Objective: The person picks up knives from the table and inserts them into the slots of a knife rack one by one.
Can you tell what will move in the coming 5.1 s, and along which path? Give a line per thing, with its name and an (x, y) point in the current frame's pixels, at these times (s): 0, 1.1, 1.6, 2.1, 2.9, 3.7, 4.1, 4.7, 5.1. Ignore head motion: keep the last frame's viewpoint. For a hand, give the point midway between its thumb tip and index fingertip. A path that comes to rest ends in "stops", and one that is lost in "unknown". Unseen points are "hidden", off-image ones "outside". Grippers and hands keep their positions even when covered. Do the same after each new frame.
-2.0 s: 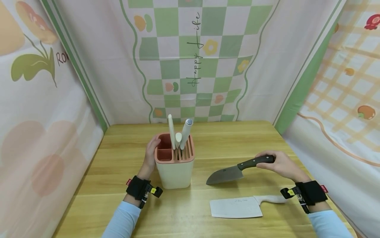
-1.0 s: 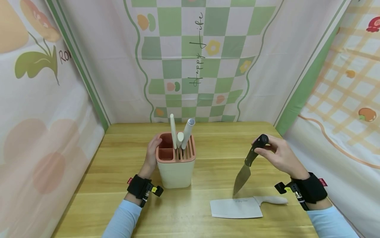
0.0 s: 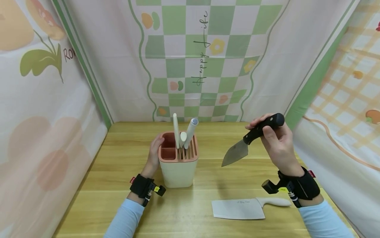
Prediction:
black-handled knife: (248, 139) (232, 119) (216, 122) (206, 126) (197, 137) (194, 142) (192, 144) stops
right hand: (269, 124) (259, 101) (234, 105) (218, 111) (205, 125) (202, 131) (200, 136) (209, 145) (228, 157)

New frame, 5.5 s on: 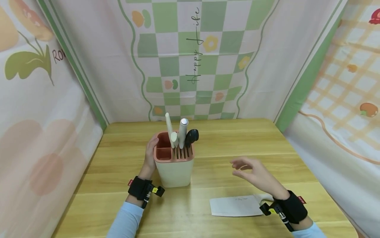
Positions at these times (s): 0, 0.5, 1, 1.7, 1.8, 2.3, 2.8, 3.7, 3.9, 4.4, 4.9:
white cleaver: (246, 204) (246, 204) (246, 204) (245, 200) (244, 200) (244, 197) (244, 191) (253, 178) (260, 181) (255, 171) (245, 160)
right hand: (239, 168) (257, 185) (268, 196) (273, 199) (273, 198) (274, 192) (279, 182) (288, 164) (291, 162) (286, 156) (280, 137)

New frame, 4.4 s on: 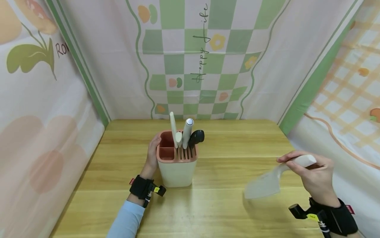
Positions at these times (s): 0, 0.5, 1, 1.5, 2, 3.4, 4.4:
white cleaver: (273, 180) (265, 173) (258, 164) (246, 142) (242, 125) (207, 134) (199, 141)
right hand: (295, 161) (290, 142) (286, 128) (275, 110) (277, 90) (221, 110) (209, 129)

